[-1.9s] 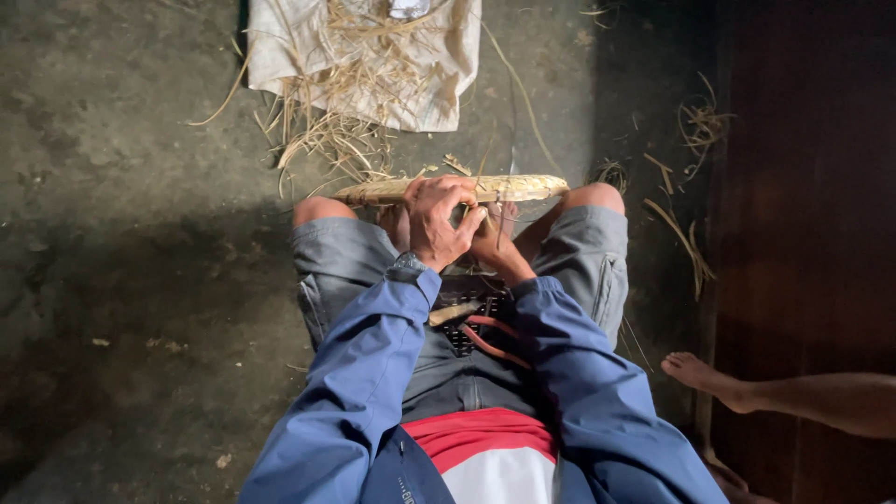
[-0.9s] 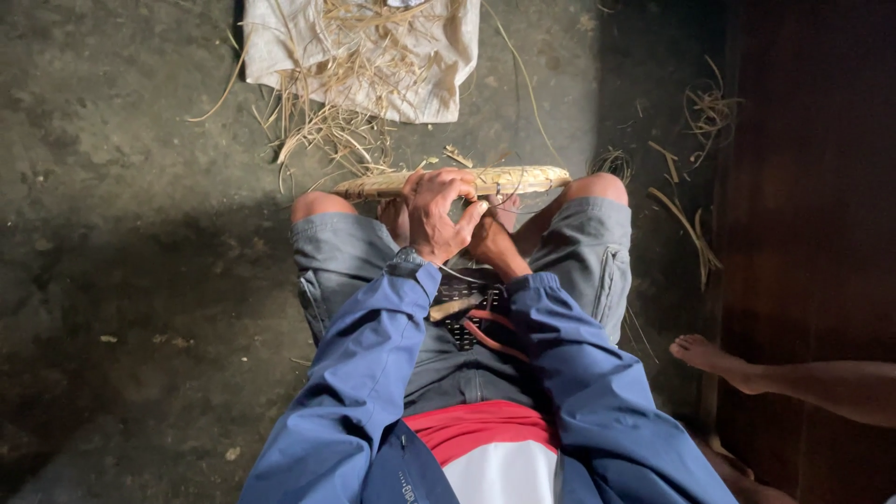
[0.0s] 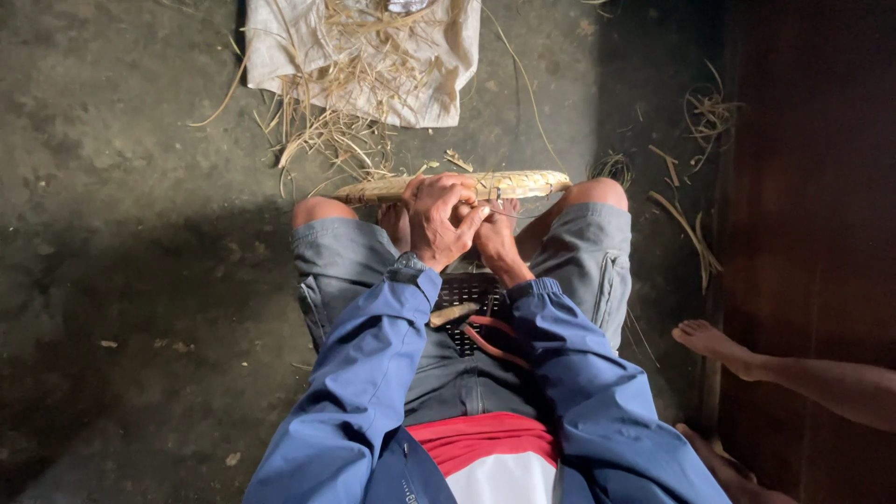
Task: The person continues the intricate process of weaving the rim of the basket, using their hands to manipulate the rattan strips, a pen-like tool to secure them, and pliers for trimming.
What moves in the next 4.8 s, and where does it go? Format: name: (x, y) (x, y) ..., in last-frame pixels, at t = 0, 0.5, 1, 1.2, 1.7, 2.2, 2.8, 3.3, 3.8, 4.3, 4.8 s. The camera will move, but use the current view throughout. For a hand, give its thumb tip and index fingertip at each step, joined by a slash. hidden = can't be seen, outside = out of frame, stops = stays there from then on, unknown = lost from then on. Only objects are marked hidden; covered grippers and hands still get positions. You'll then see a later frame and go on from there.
woven basket tray with rattan rim: (452, 188) (447, 186) (448, 188) (447, 188) (432, 193) (434, 188) (442, 199) (442, 198) (450, 199) stops
long thin rattan strip: (493, 210) (479, 222) (479, 243) (478, 236) (639, 238) (644, 268) (437, 264) (437, 255) (427, 256) (424, 224) (464, 223)
left hand: (486, 206)/(471, 207) (488, 206)/(470, 208) (477, 204)/(473, 195) (461, 208)/(482, 191) (471, 215)/(474, 222) (470, 216)/(472, 216) (455, 198)/(447, 169) (425, 172)/(429, 177) (393, 174)/(399, 170) (397, 172)/(404, 172) (456, 189)/(450, 192)
right hand: (456, 220)/(464, 214) (472, 262)/(479, 263) (486, 271)/(484, 257) (497, 276)/(491, 262) (695, 466)/(678, 392) outside/(660, 498) (505, 177)/(499, 189) (486, 187)/(488, 180) (531, 204)/(526, 204) (530, 203)/(526, 201) (497, 215)/(493, 196)

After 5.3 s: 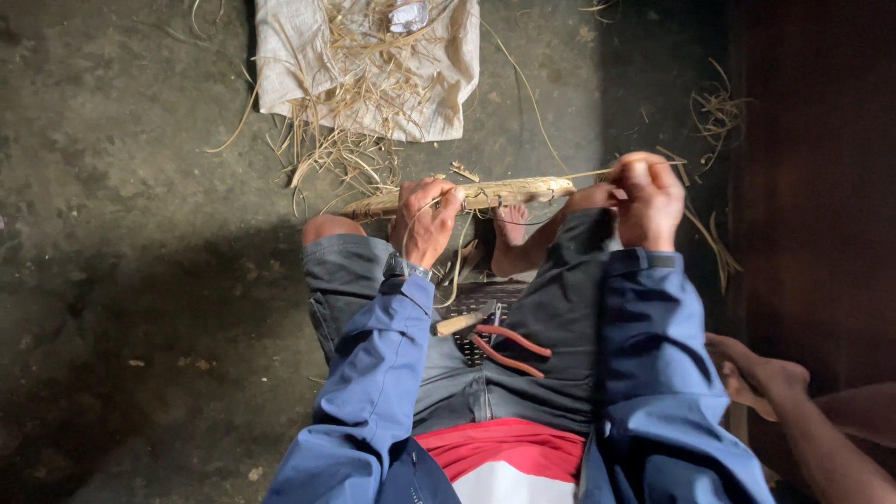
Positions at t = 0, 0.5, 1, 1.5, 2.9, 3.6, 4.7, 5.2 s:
long thin rattan strip: (518, 183) (526, 188) (556, 197) (522, 141) (464, 216) (460, 220) (458, 211) (460, 201)
left hand: (460, 193)/(456, 204) (468, 191)/(463, 203) (467, 203)/(461, 199) (467, 208)/(451, 190) (458, 205)/(451, 194) (459, 206)/(453, 203) (465, 208)/(457, 204) (466, 216)/(463, 199)
right hand: (624, 162)/(622, 159) (567, 162)/(566, 148) (634, 141)/(635, 127) (559, 108)/(566, 127) (464, 174)/(469, 171) (477, 234)/(471, 223) (466, 214)/(469, 219) (465, 222)/(465, 229)

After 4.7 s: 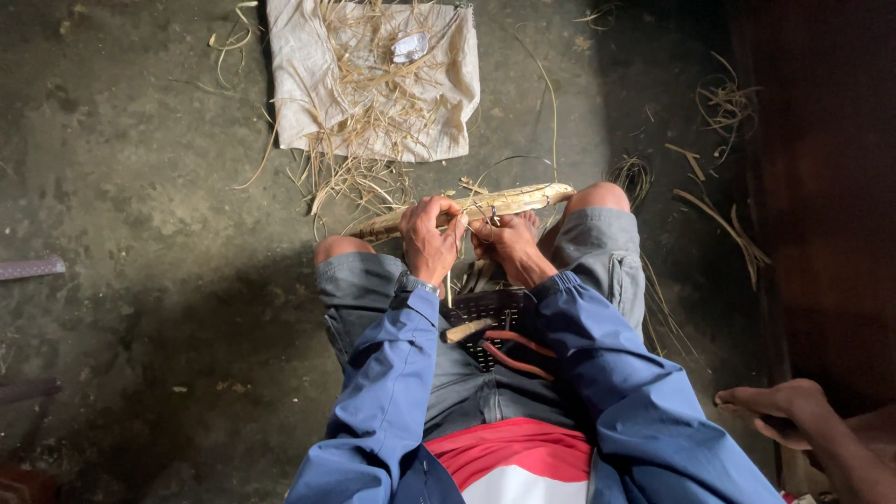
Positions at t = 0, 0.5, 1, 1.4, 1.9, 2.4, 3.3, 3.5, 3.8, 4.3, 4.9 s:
long thin rattan strip: (461, 221) (462, 212) (463, 206) (467, 201) (466, 201) (465, 200) (466, 200) (467, 197) (466, 198) stops
left hand: (466, 218)/(457, 215) (468, 226)/(463, 210) (467, 221)/(463, 208) (469, 222)/(463, 211) (463, 224)/(466, 207) (470, 233)/(462, 207) (486, 226)/(462, 211) (489, 226)/(461, 214) (491, 228)/(461, 213) (480, 225)/(462, 215) (476, 229)/(463, 214)
right hand: (470, 225)/(473, 229) (469, 232)/(470, 239) (469, 236)/(470, 242) (475, 240)/(473, 248) (484, 254)/(481, 257) (469, 227)/(464, 226) (476, 242)/(468, 238) (474, 241)/(467, 237) (471, 241)/(465, 238) (464, 235)/(461, 232) (479, 236)/(482, 226)

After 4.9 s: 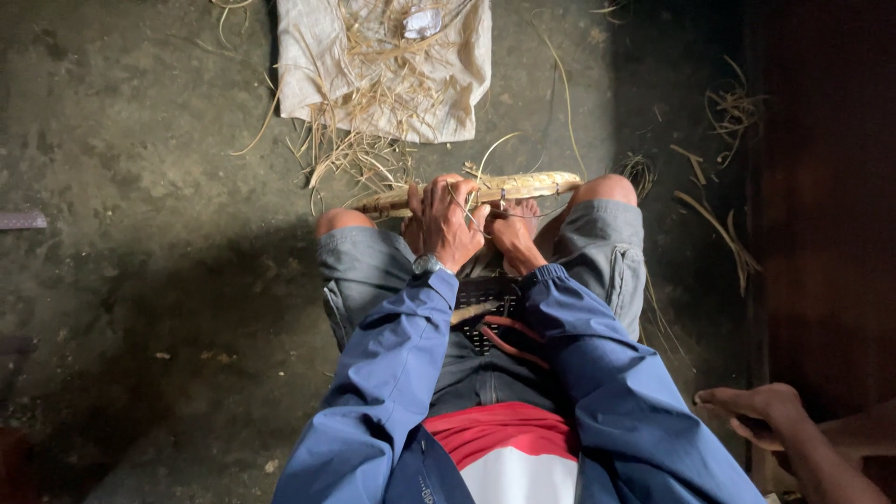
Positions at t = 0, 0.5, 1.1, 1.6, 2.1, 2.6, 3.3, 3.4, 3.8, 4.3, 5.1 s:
left hand: (486, 207)/(474, 190) (483, 207)/(478, 190) (494, 207)/(477, 192) (488, 201)/(480, 188) (479, 203)/(481, 190) (486, 200)/(481, 188) (483, 203)/(479, 191) (484, 200)/(479, 189) (476, 213)/(470, 202) (497, 210)/(492, 208) (489, 213)/(489, 210)
right hand: (485, 216)/(489, 206) (475, 210)/(482, 210) (478, 212)/(504, 211) (473, 210)/(471, 206) (472, 211)/(470, 205) (472, 205)/(473, 210) (470, 212)/(469, 214) (476, 218)/(477, 218) (485, 230)/(486, 234) (479, 257)/(482, 263) (496, 341)/(505, 335)

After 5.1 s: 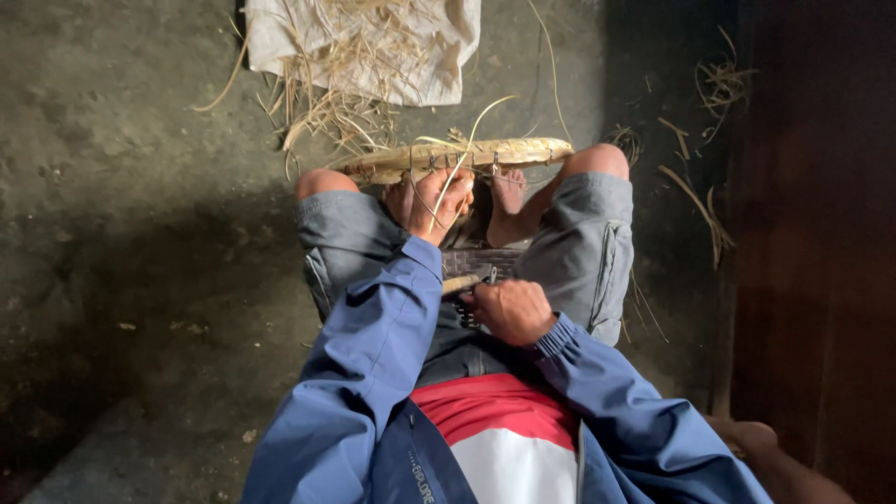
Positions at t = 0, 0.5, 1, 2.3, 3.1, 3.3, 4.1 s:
red-handled pliers: (490, 297) (554, 249) (489, 204) (480, 188) (487, 191) stops
long thin rattan strip: (459, 162) (464, 158) (454, 148) (458, 145) stops
left hand: (474, 181)/(473, 177) (475, 181)/(473, 179) (461, 167)/(463, 184) (465, 170)/(469, 167) (472, 173)/(476, 174) stops
right hand: (478, 312)/(487, 306) (540, 287)/(528, 264) (481, 237)/(478, 234) (472, 232)/(468, 194) (479, 232)/(474, 211) (476, 237)/(468, 214) (477, 239)/(472, 217)

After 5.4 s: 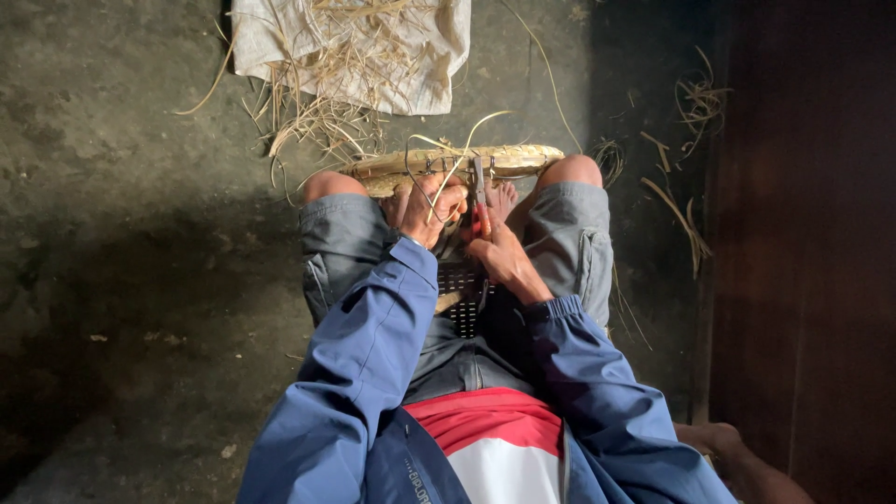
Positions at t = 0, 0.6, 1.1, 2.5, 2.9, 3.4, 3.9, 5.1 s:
red-handled pliers: (480, 206) (504, 236) (499, 351) (513, 357) stops
left hand: (470, 196)/(470, 202) (472, 192)/(473, 195) (469, 190)/(467, 199) (466, 172)/(454, 158) (467, 170)/(449, 165) (470, 171)/(452, 167) (466, 169)/(454, 153) (459, 171)/(431, 147)
right hand: (469, 249)/(469, 232) (497, 271)/(492, 243) (492, 375)/(504, 352) (481, 226)/(479, 234) (482, 202)/(478, 209) (455, 104)/(454, 97) (531, 134)/(536, 138) (488, 135)/(481, 134)

